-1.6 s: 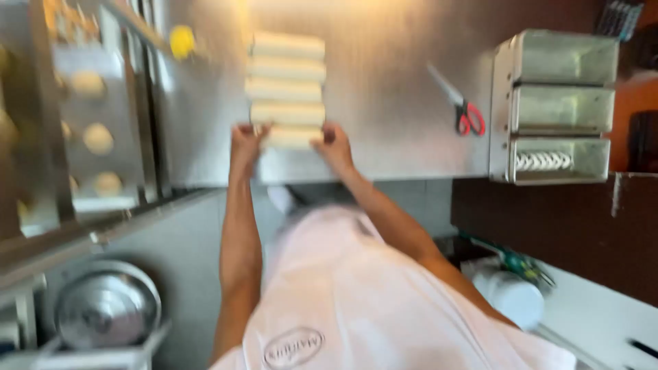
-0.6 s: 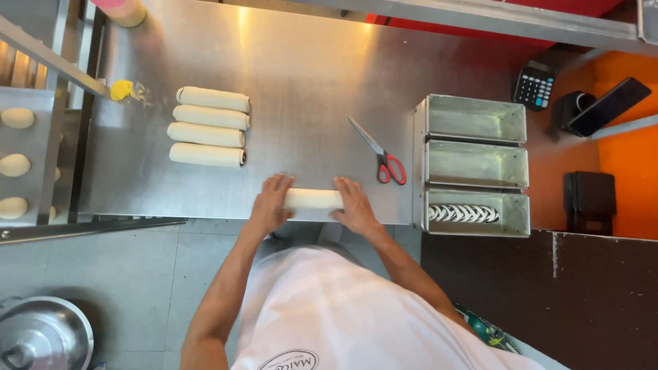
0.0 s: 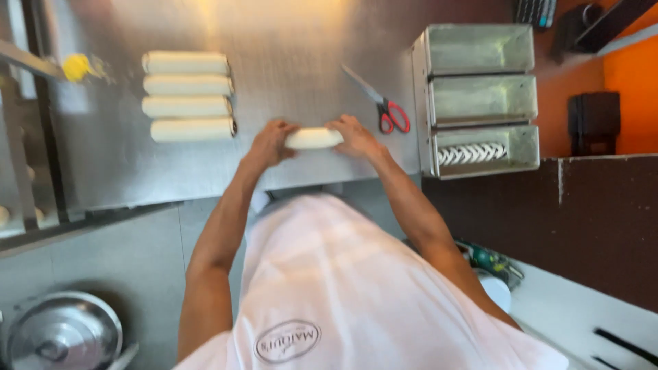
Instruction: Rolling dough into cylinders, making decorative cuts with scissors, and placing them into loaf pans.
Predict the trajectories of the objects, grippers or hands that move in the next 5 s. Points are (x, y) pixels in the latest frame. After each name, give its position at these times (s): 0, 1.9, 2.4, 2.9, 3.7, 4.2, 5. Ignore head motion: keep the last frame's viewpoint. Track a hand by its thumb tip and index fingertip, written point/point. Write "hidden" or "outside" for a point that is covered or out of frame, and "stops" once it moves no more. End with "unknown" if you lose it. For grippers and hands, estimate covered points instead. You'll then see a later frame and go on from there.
filled dough roll: (314, 138) (300, 141) (300, 141) (300, 141) (317, 143) (331, 135) (309, 138)
red-handled scissors: (380, 102) (380, 102) (380, 102) (380, 102) (380, 102) (380, 102) (340, 131)
right hand: (336, 147)/(327, 125) outside (512, 10)/outside (461, 121)/(489, 83) (347, 150)/(342, 123) (348, 146)/(341, 123) (352, 159)/(352, 127)

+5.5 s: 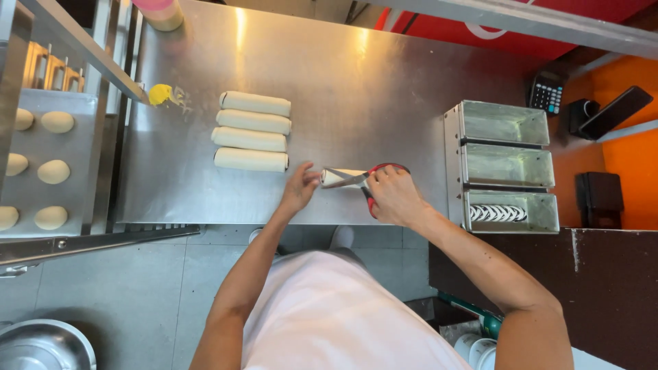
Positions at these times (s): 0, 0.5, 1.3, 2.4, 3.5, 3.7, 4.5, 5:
red-handled scissors: (363, 179) (354, 177) (373, 168) (377, 169) (372, 178) (372, 177) (360, 172) (388, 179)
left hand: (316, 183)/(312, 164) (310, 174)/(308, 166) (312, 180)/(316, 179) (312, 171)/(311, 157) (320, 174)/(315, 162) (319, 176)/(315, 166) (321, 181)/(330, 164) (326, 195)/(328, 189)
right hand: (377, 205)/(374, 179) (371, 200)/(366, 176) (390, 188)/(385, 166) (394, 193)/(392, 169) (388, 202)/(384, 176) (388, 201)/(384, 175) (380, 189)/(375, 172) (403, 204)/(401, 176)

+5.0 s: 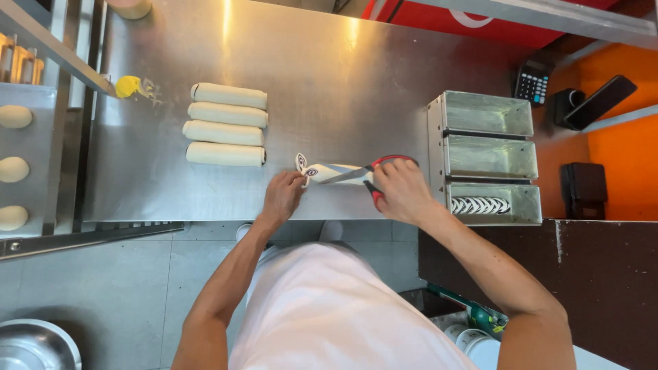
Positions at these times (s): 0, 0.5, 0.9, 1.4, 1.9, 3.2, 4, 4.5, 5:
red-handled scissors: (365, 172) (355, 171) (347, 165) (372, 163) (358, 173) (372, 170) (356, 163) (393, 171) (373, 176)
left hand: (304, 188)/(306, 183) (302, 201)/(303, 192) (296, 207)/(298, 195) (304, 164)/(307, 147) (302, 193)/(305, 157) (313, 190)/(314, 187) (320, 182)/(321, 157) (313, 167)/(316, 156) (310, 194)/(320, 164)
right hand: (380, 197)/(377, 168) (371, 197)/(366, 169) (367, 182)/(358, 163) (387, 190)/(386, 159) (372, 198)/(368, 169) (390, 197)/(386, 166) (376, 172)/(370, 161) (410, 195)/(408, 166) (386, 203)/(384, 175)

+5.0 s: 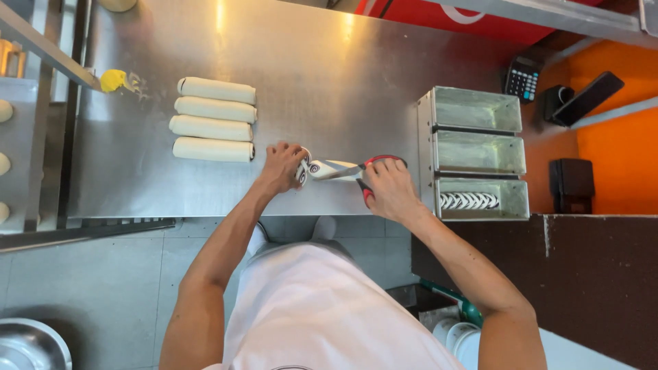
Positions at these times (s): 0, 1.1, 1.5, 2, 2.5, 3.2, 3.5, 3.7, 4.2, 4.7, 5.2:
red-handled scissors: (358, 170) (391, 153) (384, 165) (380, 163) (392, 162) (373, 174) (362, 170) (356, 167) (384, 149) (394, 168) (376, 172)
left hand: (297, 189)/(306, 159) (313, 176)/(323, 164) (310, 174)/(313, 168) (308, 184)/(311, 180) (314, 184)/(314, 186) (311, 205)/(314, 196) (303, 187)/(306, 187) (311, 182)/(314, 168) (311, 163)/(316, 144) (317, 153)/(316, 143) (313, 165)/(319, 150)
right hand: (371, 196)/(369, 169) (402, 173)/(406, 155) (347, 188)/(347, 162) (378, 179)/(385, 161) (399, 177)/(401, 168) (388, 200)/(387, 172) (376, 197)/(374, 167) (373, 189)/(369, 162) (404, 172)/(402, 150) (412, 192)/(412, 165) (393, 194)/(391, 167)

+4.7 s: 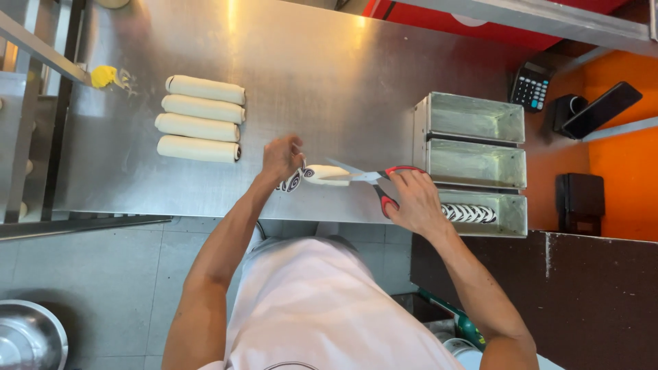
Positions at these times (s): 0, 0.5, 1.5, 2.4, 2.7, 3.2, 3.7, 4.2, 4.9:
red-handled scissors: (371, 177) (354, 180) (362, 162) (343, 174) (347, 168) (369, 183) (351, 176) (352, 164) (382, 174)
left hand: (300, 156)/(300, 145) (294, 168)/(301, 152) (298, 183)/(306, 168) (289, 201)/(290, 194) (305, 180)/(308, 160) (297, 166)/(302, 157) (308, 178)/(318, 161) (307, 175)/(319, 158) (306, 187)/(309, 186)
right hand: (389, 203)/(389, 175) (370, 204)/(369, 176) (381, 183)/(378, 165) (362, 198)/(358, 171) (366, 177)/(362, 167) (384, 208)/(386, 180) (369, 201)/(365, 173) (375, 178)/(366, 165) (393, 200)/(398, 176)

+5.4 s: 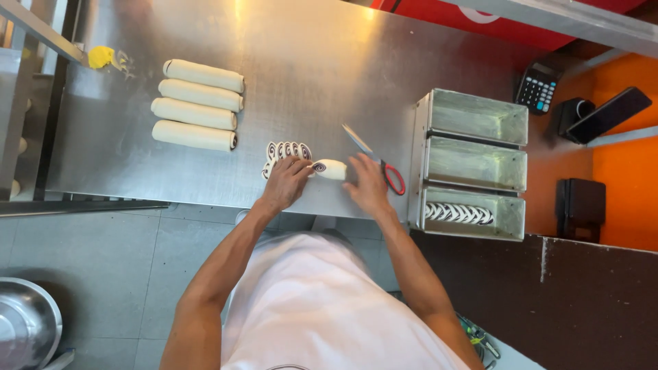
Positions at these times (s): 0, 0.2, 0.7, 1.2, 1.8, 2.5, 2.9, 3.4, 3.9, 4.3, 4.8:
red-handled scissors: (377, 160) (377, 160) (368, 155) (379, 158) (370, 180) (347, 169) (353, 163) (351, 164) (395, 151) (378, 178) (356, 163)
left hand: (307, 173)/(312, 171) (303, 169)/(308, 166) (295, 179)/(299, 175) (301, 184)/(301, 182) (305, 181)/(310, 173) (308, 174)/(316, 156) (313, 175)/(320, 154) (311, 176)/(319, 157) (311, 158)/(315, 144) (310, 153)/(313, 143) (314, 167)/(328, 149)
right hand: (351, 184)/(353, 161) (323, 178)/(318, 160) (360, 172)/(368, 153) (385, 180)/(389, 171) (385, 210)/(389, 177) (362, 198)/(362, 167) (371, 188)/(369, 158) (370, 185)/(366, 161) (412, 180)/(414, 157) (392, 206)/(395, 176) (375, 182)/(371, 162)

